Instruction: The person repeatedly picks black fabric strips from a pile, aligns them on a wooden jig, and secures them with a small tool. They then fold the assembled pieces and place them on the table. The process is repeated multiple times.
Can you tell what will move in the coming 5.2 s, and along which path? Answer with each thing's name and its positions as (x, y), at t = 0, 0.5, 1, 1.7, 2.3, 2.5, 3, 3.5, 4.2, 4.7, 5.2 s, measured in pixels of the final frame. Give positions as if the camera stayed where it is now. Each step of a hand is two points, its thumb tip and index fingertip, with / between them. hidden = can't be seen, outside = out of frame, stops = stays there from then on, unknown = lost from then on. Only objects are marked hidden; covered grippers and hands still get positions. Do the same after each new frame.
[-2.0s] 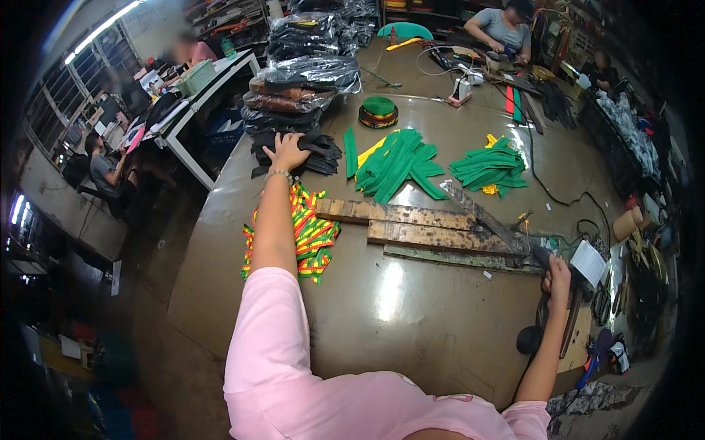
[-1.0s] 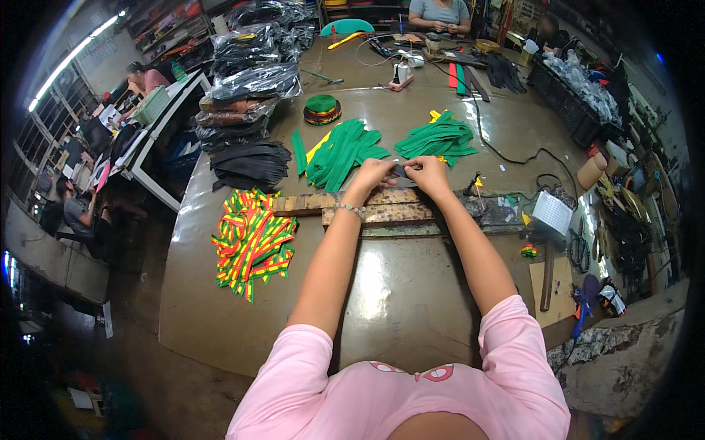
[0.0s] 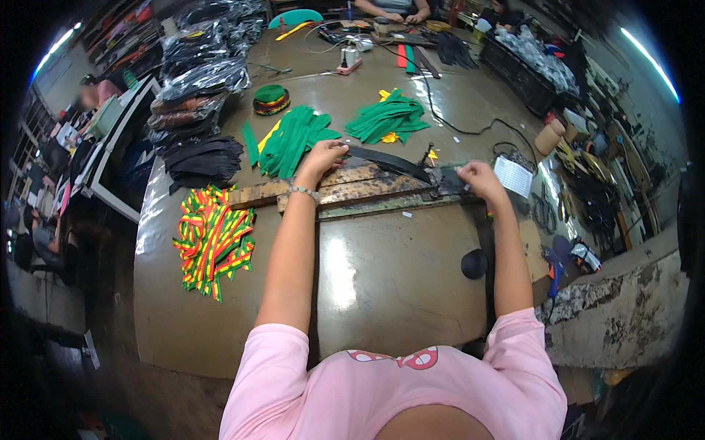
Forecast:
long black webbing strap: (452, 174) (350, 148) (419, 167) (351, 149) (399, 153) (420, 167) (403, 140) (348, 145) (425, 169) (350, 144) (388, 151)
bunch of cut black strips: (388, 162) (357, 163) (386, 168) (365, 166) (385, 169) (388, 170) (382, 165) (362, 164) (388, 169) (364, 165) (383, 167)
right hand: (452, 170)/(459, 176) (354, 146)/(359, 145) (447, 173)/(450, 183) (358, 143)/(362, 142) (426, 151)/(434, 157) (448, 174)/(453, 182) (414, 143)/(415, 143) (354, 145)/(361, 144) (445, 179)/(452, 190) (359, 139)/(364, 137) (409, 149)/(419, 151)

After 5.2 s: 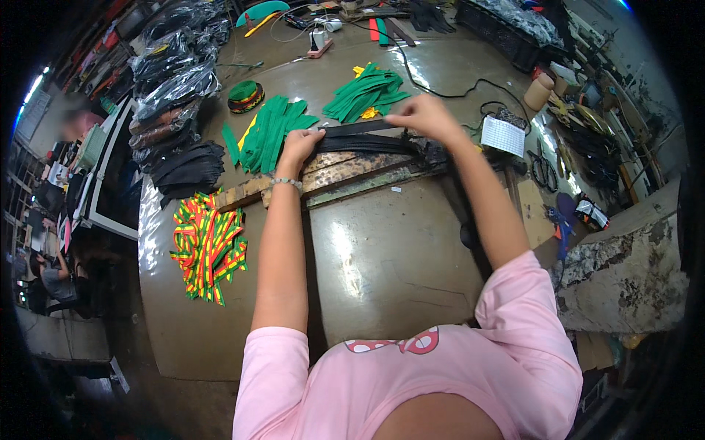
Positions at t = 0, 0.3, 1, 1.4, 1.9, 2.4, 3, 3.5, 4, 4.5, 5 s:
long black webbing strap: (369, 126) (406, 140) (325, 131) (369, 126) (433, 150) (332, 129) (399, 129) (437, 149) (328, 131) (411, 133) (440, 141)
bunch of cut black strips: (367, 144) (366, 144) (343, 145) (366, 143) (367, 139) (348, 145) (368, 145) (371, 140) (343, 144) (367, 142) (368, 140)
right hand: (388, 122)/(401, 122) (430, 148)/(436, 155) (330, 126)/(335, 124) (388, 121)/(401, 123) (441, 150)/(447, 157) (340, 122)/(345, 121) (421, 126)/(432, 129) (440, 145)/(449, 151) (335, 127)/(340, 124) (435, 129)/(443, 137) (441, 132)/(447, 138)

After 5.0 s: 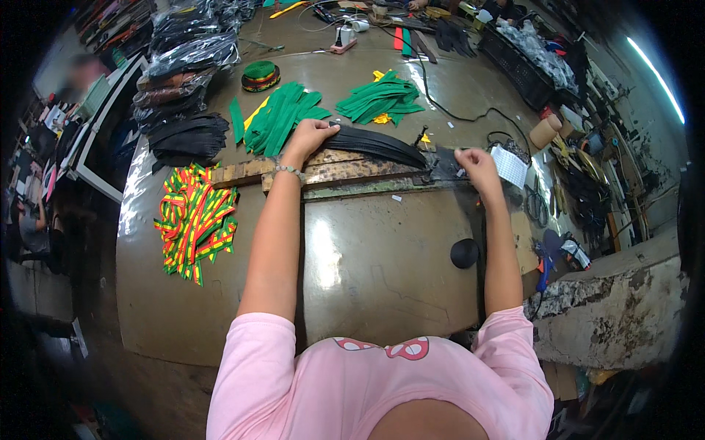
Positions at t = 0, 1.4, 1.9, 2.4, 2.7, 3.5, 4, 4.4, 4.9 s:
long black webbing strap: (446, 159) (442, 168) (342, 128) (416, 144) (422, 155) (343, 125) (422, 155) (446, 167) (338, 125)
bunch of cut black strips: (376, 144) (373, 147) (352, 148) (374, 150) (375, 150) (351, 149) (373, 152) (373, 149) (349, 148)
right hand: (449, 151)/(454, 158) (448, 164)/(454, 171) (350, 123)/(354, 122) (442, 145)/(446, 150) (439, 168)/(442, 177) (346, 128)/(354, 127) (443, 158)/(448, 169) (449, 161)/(456, 168) (345, 123)/(351, 122)

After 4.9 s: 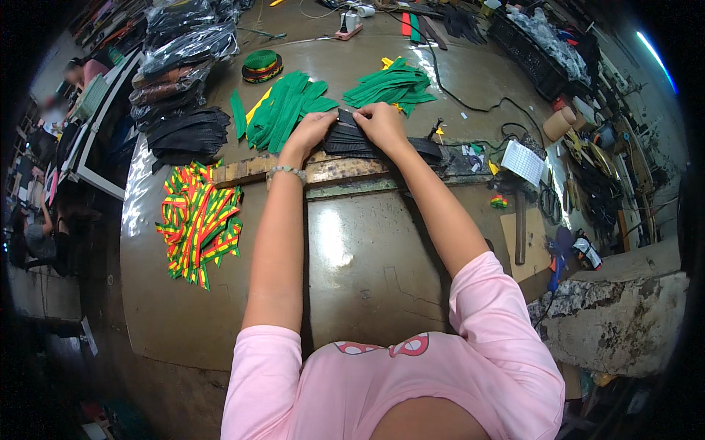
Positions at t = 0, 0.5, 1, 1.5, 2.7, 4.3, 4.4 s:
long black webbing strap: (346, 117) (432, 140) (460, 159) (346, 118) (363, 105) (347, 115) (347, 116)
bunch of cut black strips: (358, 141) (380, 144) (381, 140) (357, 141) (374, 144) (360, 142) (359, 144)
right hand: (354, 115)/(359, 113) (453, 140)/(460, 151) (463, 154)/(473, 157) (354, 117)/(357, 114) (385, 111)/(385, 107) (363, 112)/(367, 111) (357, 113)/(362, 113)

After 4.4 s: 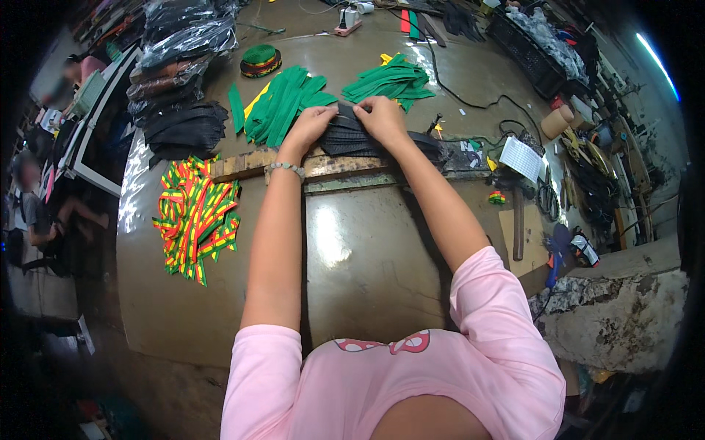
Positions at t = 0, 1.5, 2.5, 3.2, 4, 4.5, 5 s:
long black webbing strap: (346, 111) (346, 112) (444, 161) (347, 111) (436, 145) (346, 112) (403, 122)
bunch of cut black strips: (358, 139) (359, 141) (372, 136) (358, 141) (377, 140) (357, 139) (377, 141)
right hand: (356, 108)/(361, 108) (353, 110)/(359, 109) (450, 150)/(454, 161) (350, 108)/(358, 108) (450, 153)/(454, 164) (354, 108)/(360, 106) (433, 119)/(440, 124)

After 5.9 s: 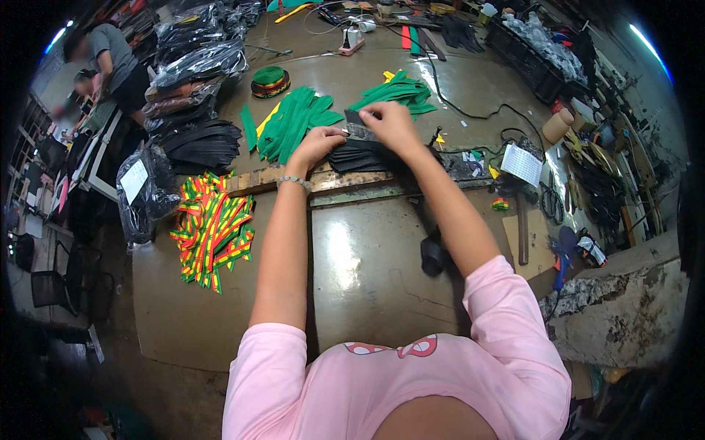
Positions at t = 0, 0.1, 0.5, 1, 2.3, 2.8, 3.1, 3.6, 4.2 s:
long black webbing strap: (354, 117) (351, 130) (391, 135) (442, 162) (403, 146) (425, 153) (451, 167) (515, 148) (508, 152)
bunch of cut black strips: (369, 157) (365, 157) (376, 156) (383, 156) (378, 158) (379, 160) (379, 157) (399, 158) (408, 148)
left hand: (344, 138)/(346, 137) (345, 134)/(347, 137) (349, 130)/(343, 141) (348, 131)/(342, 140) (346, 130)/(343, 137) (345, 131)/(341, 139) (345, 132)/(340, 135) (370, 177)/(378, 120) (384, 149)/(391, 131)
right hand: (363, 114)/(366, 111) (358, 128)/(362, 126) (404, 131)/(418, 130) (454, 168)/(458, 177) (433, 155)/(447, 156) (447, 161)/(451, 170) (455, 161)/(461, 166) (524, 144)/(524, 154) (520, 150)/(521, 157)

